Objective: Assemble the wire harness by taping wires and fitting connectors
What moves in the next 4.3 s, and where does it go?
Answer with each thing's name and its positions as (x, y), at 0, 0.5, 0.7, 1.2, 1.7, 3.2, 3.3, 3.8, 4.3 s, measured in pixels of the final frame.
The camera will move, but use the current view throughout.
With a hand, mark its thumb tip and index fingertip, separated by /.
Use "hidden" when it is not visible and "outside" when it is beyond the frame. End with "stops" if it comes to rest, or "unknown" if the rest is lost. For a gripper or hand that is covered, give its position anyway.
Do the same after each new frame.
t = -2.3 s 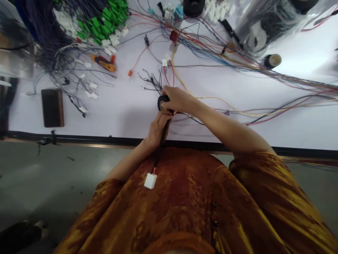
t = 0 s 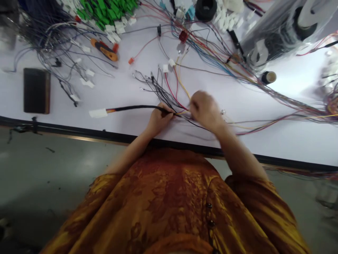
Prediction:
black tape roll: (205, 106) (223, 96) stops
wire harness with white connectors: (174, 114) (170, 116) (171, 118) (176, 117) (177, 118) (172, 119) (171, 119) (168, 116) (167, 114)
left hand: (173, 113)/(169, 111) (165, 114)/(166, 114) (163, 118)/(164, 124) (154, 120)/(160, 118) (152, 120)/(160, 117) (144, 118)/(143, 113) (144, 118)/(144, 113) (147, 120)/(148, 117) (129, 103)/(140, 109)
right hand: (187, 109)/(186, 110) (170, 117)/(169, 118) (171, 119)/(171, 117) (188, 120)/(188, 120) (184, 122)/(184, 121) (175, 117)/(173, 117) (174, 116)/(173, 116) (151, 98)/(159, 105) (167, 76)/(165, 73)

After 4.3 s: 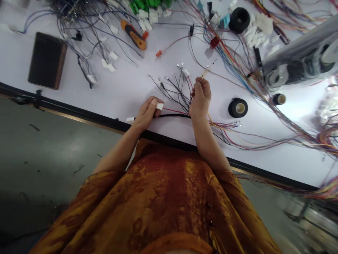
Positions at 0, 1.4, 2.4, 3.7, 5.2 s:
wire harness with white connectors: (187, 116) (179, 117) (186, 120) (190, 119) hidden
left hand: (157, 98)/(162, 105) (160, 100)/(163, 104) (166, 99)/(167, 106) (167, 102)/(168, 106) unknown
right hand: (195, 78)/(192, 75) (169, 106)/(173, 113) (172, 109)/(169, 115) (189, 15)/(185, 22) (288, 124)/(282, 124)

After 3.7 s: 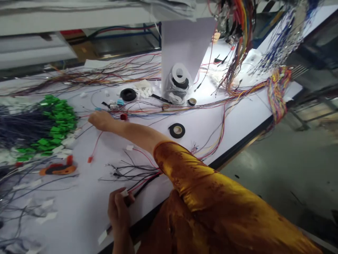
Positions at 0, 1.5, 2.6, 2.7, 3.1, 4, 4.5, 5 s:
wire harness with white connectors: (153, 176) hidden (157, 175) (158, 175) (161, 176) (160, 176) (160, 176) (157, 178)
thin gray wire: hidden (211, 107) (223, 122) (233, 124) (185, 117) (182, 124) (183, 126) (191, 123)
right hand: (94, 120)/(95, 124) (211, 107)/(210, 108) (227, 123)/(226, 124) (237, 126)/(236, 126) (188, 119)/(187, 120) (183, 125)/(182, 125) (182, 127)/(180, 126) (195, 124)/(193, 125)

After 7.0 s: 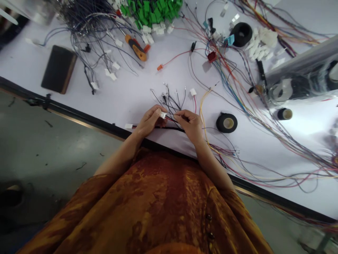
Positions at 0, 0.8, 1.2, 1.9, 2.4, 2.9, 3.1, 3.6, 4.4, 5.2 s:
black tape roll: (227, 123) (227, 123) (227, 123) (227, 123) (227, 123) (227, 123) (227, 123) (227, 123) (227, 123) (181, 109)
wire harness with white connectors: (178, 128) (177, 129) (176, 130) (175, 133) (175, 135) (177, 135) (177, 136) (177, 135) (181, 127) (183, 127)
thin gray wire: (173, 115) (172, 116) (171, 119) (171, 122) (171, 123) (172, 121) (171, 122) (172, 121) hidden hidden
left hand: (162, 108)/(165, 113) (162, 110)/(166, 114) (163, 110)/(167, 115) (167, 115)/(168, 118) (167, 117)/(169, 121) (167, 115)/(169, 120) (167, 116)/(169, 120) (166, 115)/(168, 120) (160, 106)/(158, 108) (163, 108)/(163, 107)
right hand: (175, 116)/(174, 118) (173, 117)/(174, 120) (173, 120)/(174, 123) (173, 124)/(173, 126) (172, 124)/(173, 127) (173, 122)/(173, 125) (172, 122)/(172, 125) (172, 122)/(172, 125) (179, 124)/(176, 124) (186, 107)/(185, 99)

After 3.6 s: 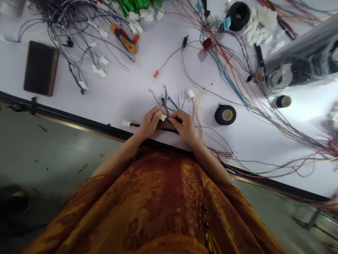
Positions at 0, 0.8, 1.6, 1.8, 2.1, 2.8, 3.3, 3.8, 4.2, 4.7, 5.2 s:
black tape roll: (226, 115) (226, 115) (179, 106) (178, 108) (162, 120) (171, 122) (171, 111) (194, 117) (192, 123) (190, 131) (173, 113)
wire harness with white connectors: (175, 131) (179, 123) (181, 123) (178, 123) (179, 121) (190, 120) (187, 126) (184, 129) (190, 129) (184, 128) (189, 128)
left hand: (162, 112)/(164, 116) (154, 103)/(153, 105) (158, 105)/(158, 103) (160, 103)/(160, 102) (165, 103)/(163, 102) (168, 107)/(166, 104) (171, 134)/(169, 129) (179, 113)/(178, 110) (186, 115)/(183, 117) (183, 105)/(176, 105) (176, 127)/(182, 124)
right hand: (169, 118)/(170, 121) (177, 120)/(173, 120) (182, 101)/(181, 93) (181, 105)/(177, 98) (167, 133)/(166, 122) (174, 133)/(176, 118) (174, 113)/(175, 103) (195, 116)/(201, 107) (178, 134)/(178, 125) (185, 135)/(199, 118) (187, 116)/(185, 114)

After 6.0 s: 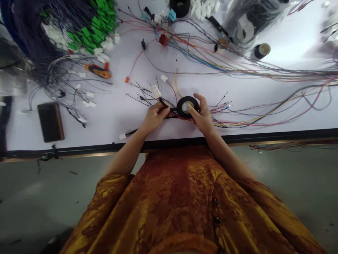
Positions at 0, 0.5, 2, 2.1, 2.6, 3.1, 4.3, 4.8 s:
black tape roll: (187, 108) (169, 118) (159, 109) (163, 112) (160, 108) (184, 110) (213, 91) (213, 91)
wire harness with white connectors: (178, 116) (182, 112) (182, 112) (181, 112) (178, 113) (177, 111) (172, 120) (174, 121)
left hand: (171, 108)/(170, 109) (175, 105)/(176, 108) (177, 109)/(179, 110) (175, 115)/(179, 112) (177, 121)/(181, 119) (176, 112)/(175, 112) (152, 116)/(151, 114) (156, 126)/(156, 124)
right hand: (187, 105)/(192, 96) (173, 125)/(172, 115) (173, 128)/(172, 113) (180, 117)/(175, 111) (165, 103)/(158, 98) (183, 117)/(178, 106) (172, 121)/(173, 123) (174, 124)/(172, 117)

